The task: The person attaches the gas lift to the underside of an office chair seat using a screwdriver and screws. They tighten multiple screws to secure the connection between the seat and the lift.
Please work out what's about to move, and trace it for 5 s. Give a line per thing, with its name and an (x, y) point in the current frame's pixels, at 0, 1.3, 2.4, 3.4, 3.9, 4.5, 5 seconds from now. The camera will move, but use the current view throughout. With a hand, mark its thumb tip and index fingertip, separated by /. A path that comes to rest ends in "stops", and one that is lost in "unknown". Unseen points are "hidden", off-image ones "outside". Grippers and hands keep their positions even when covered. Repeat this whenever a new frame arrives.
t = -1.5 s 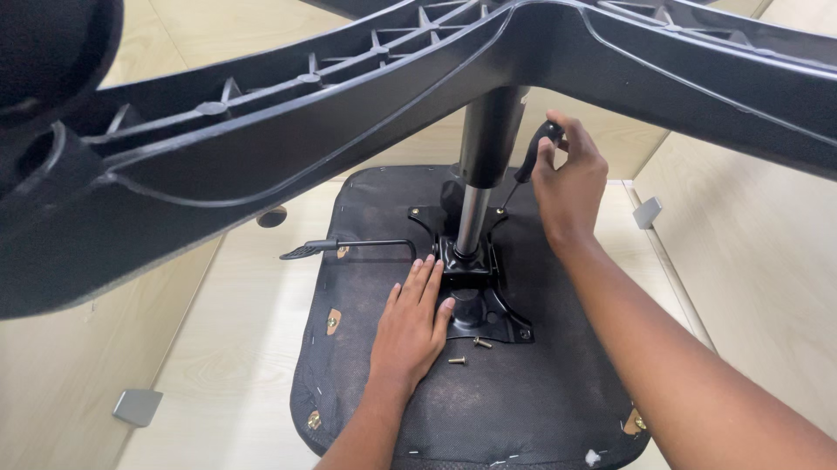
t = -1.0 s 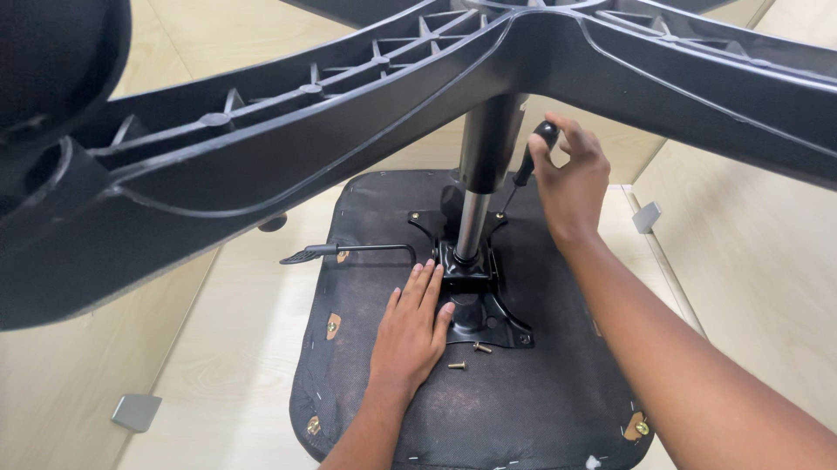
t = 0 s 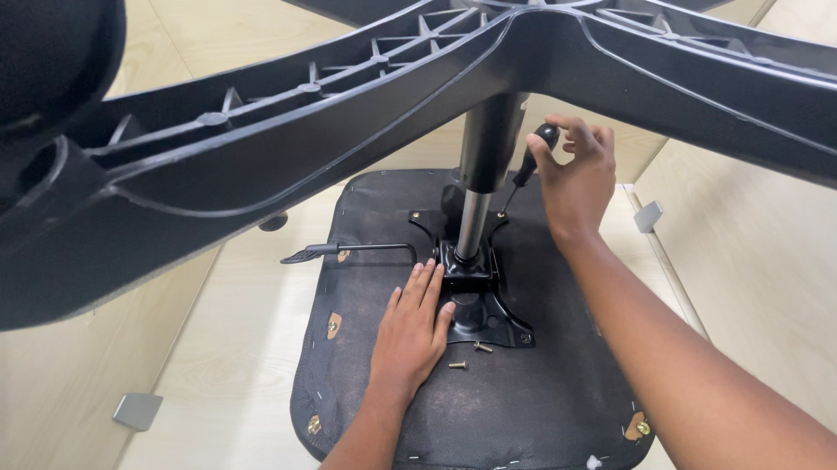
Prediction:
right hand: (534, 144)/(554, 123) (547, 133)/(556, 110) (528, 139)/(548, 125) (537, 137)/(549, 121) (537, 139)/(553, 120) (541, 128)/(561, 110) (543, 128)/(570, 103)

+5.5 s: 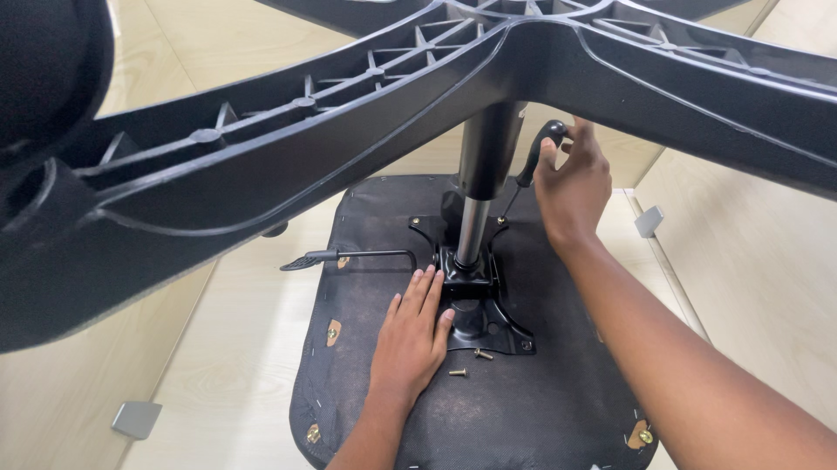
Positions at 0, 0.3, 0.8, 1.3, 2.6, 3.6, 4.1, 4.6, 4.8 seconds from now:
right hand: (544, 137)/(570, 108) (540, 144)/(553, 126) (536, 145)/(550, 123) (540, 136)/(558, 128) (528, 148)/(551, 130) (535, 139)/(558, 121) (540, 131)/(558, 119) (544, 137)/(566, 119) (535, 142)/(552, 129)

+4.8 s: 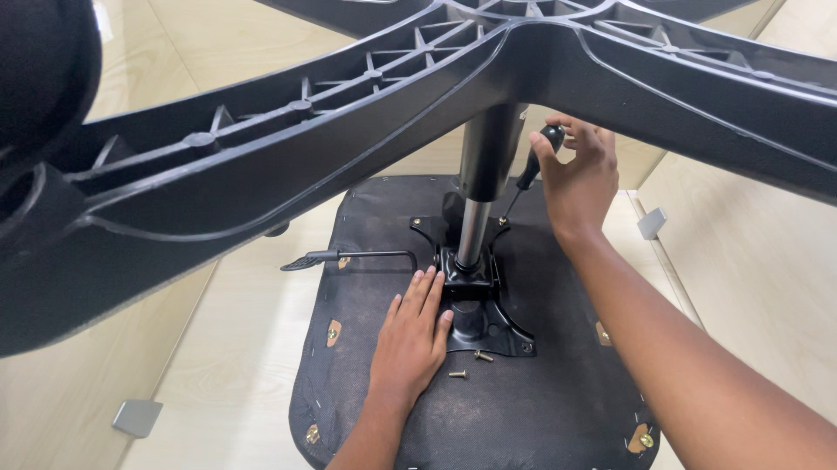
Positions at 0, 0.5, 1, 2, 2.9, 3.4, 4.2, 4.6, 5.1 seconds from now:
right hand: (538, 143)/(555, 131) (540, 145)/(553, 134) (544, 136)/(551, 112) (538, 145)/(561, 123) (543, 137)/(554, 115) (535, 143)/(557, 127) (530, 142)/(567, 128) (555, 133)/(564, 117) (550, 128)/(554, 112)

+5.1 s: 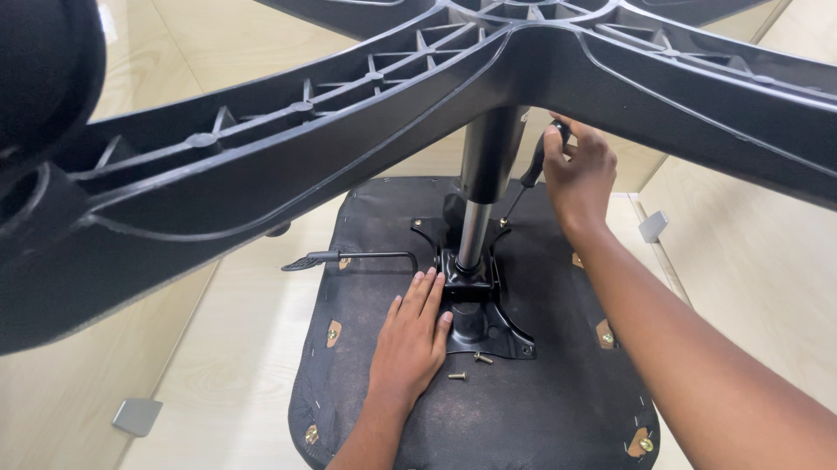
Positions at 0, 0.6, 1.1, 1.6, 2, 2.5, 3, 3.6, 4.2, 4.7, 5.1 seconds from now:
right hand: (551, 129)/(555, 113) (541, 143)/(557, 120) (534, 140)/(557, 119) (536, 143)/(558, 121) (549, 133)/(562, 118) (534, 138)/(557, 123) (533, 141)/(557, 125) (536, 142)/(552, 125) (534, 141)/(554, 123) (544, 134)/(563, 125) (541, 138)/(553, 130)

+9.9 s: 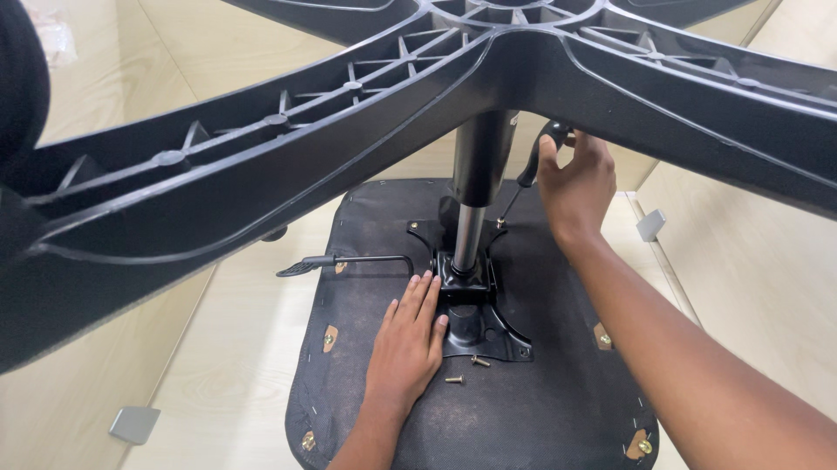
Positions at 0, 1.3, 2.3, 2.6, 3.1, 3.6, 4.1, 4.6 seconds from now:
right hand: (545, 140)/(562, 132) (533, 143)/(554, 140) (542, 137)/(557, 133) (529, 139)/(552, 136) (541, 136)/(553, 130) (543, 134)/(554, 129) (538, 134)/(548, 132) (527, 139)/(549, 138)

